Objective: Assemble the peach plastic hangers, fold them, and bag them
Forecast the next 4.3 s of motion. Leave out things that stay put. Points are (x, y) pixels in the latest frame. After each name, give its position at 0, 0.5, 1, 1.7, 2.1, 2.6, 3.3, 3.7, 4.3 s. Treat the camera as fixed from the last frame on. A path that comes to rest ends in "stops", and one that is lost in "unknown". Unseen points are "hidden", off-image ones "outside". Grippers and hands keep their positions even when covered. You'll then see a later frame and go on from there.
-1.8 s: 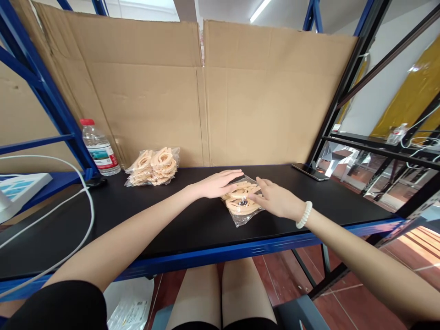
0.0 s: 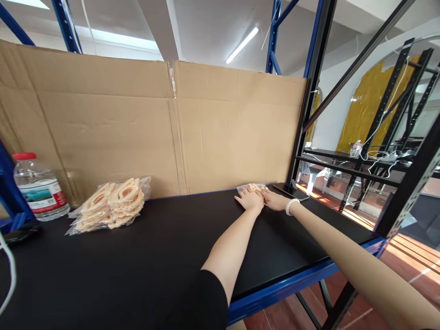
clear bag of folded peach hangers: (112, 198) (112, 198) (112, 198) (112, 198) (114, 202) (114, 196) (168, 217) (175, 221) (186, 234)

